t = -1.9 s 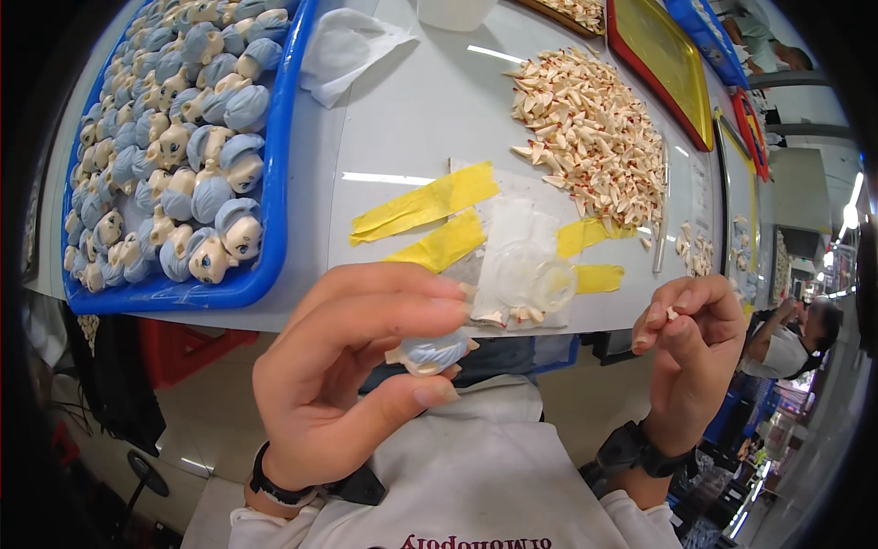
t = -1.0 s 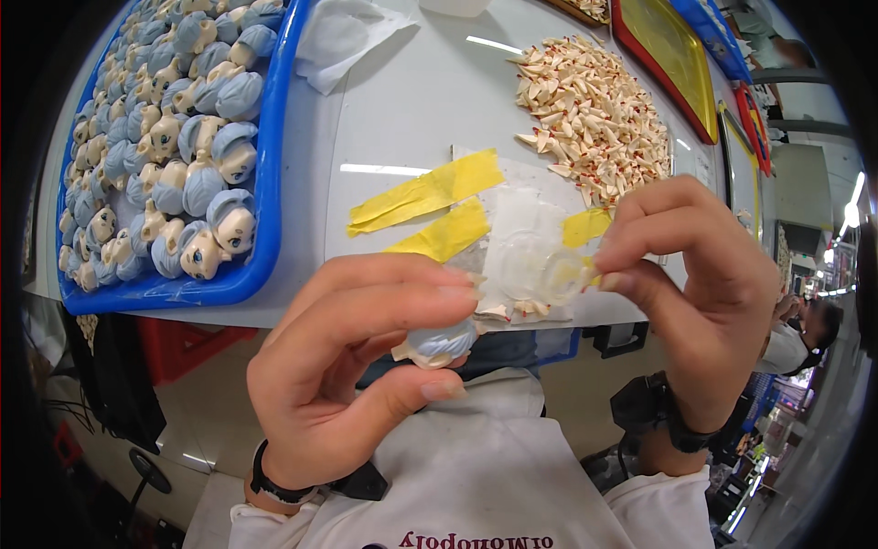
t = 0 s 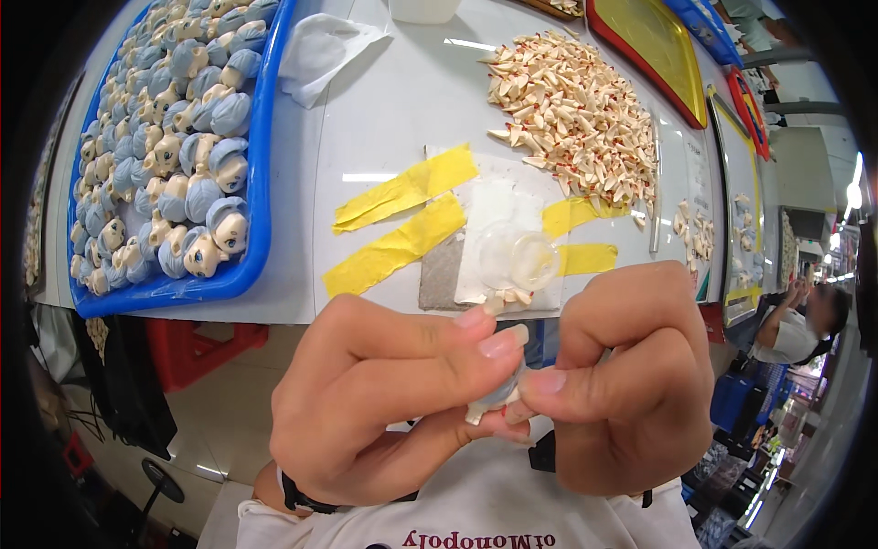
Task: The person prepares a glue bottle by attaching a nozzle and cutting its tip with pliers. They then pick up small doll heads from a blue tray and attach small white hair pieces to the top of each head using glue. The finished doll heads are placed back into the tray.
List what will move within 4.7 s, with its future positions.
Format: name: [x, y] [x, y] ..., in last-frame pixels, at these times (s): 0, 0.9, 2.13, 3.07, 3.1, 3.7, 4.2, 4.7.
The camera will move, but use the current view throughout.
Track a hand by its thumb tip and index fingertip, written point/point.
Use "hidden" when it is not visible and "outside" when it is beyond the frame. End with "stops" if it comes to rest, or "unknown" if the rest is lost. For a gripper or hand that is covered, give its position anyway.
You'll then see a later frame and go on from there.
blue-haired doll head: [495, 388] [355, 293] [353, 313] [381, 354] [389, 358] [477, 352] [483, 363] [763, 266]
small white piece with red tip: [514, 395] [353, 312] [337, 332] hidden hidden [438, 352] [447, 371] hidden
small white piece with red tip: hidden hidden [710, 277] [550, 266] [545, 264] [564, 311] [510, 362] hidden
left hand: [496, 407]/[476, 355] [403, 344]/[350, 252] [403, 356]/[344, 272] [425, 404]/[370, 327] [427, 409]/[371, 328] [527, 430]/[459, 288] [510, 432]/[452, 313] [116, 219]/[81, 160]
right hand: [536, 366]/[547, 390] [653, 140]/[655, 133] [710, 289]/[716, 267] [590, 270]/[600, 251] [586, 273]/[593, 254] [566, 321]/[596, 299] [518, 372]/[551, 358] [757, 268]/[767, 253]

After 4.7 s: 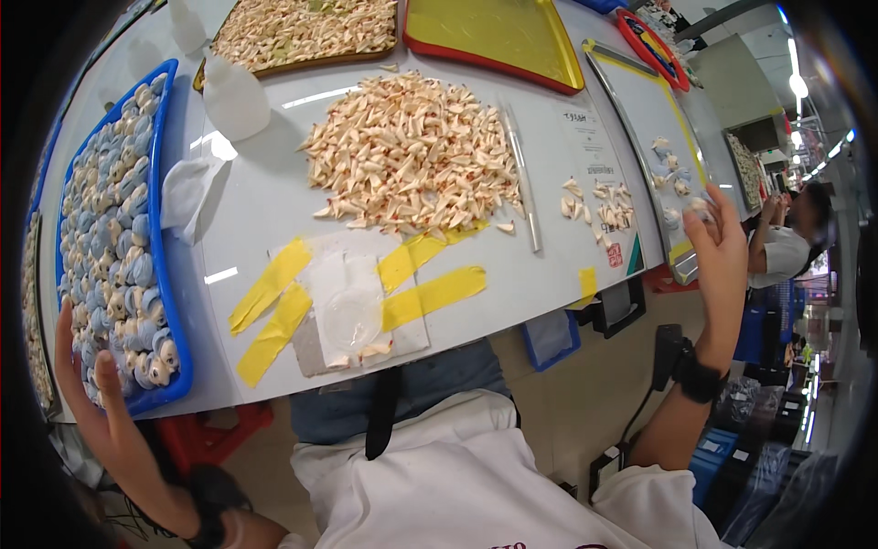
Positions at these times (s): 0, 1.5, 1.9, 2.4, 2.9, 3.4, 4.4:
blue-haired doll head: [700, 209] [696, 227] [696, 227] hidden hidden hidden hidden
blue-haired doll head: hidden hidden [225, 450] [292, 415] [293, 410] [335, 405] [269, 393]
small white piece with red tip: hidden [603, 203] [587, 274] [478, 270] [381, 319] [402, 385] [286, 403]
left hand: [105, 353]/[69, 314] [84, 296]/[80, 278] [242, 479]/[208, 453] [306, 448]/[265, 373] [322, 460]/[288, 372] [355, 458]/[325, 380] [316, 425]/[249, 373]
right hand: [694, 213]/[703, 193] [617, 213]/[618, 202] [595, 282]/[598, 265] [489, 277]/[497, 255] [411, 312]/[392, 293] [417, 385]/[410, 368] [481, 165]/[466, 137]

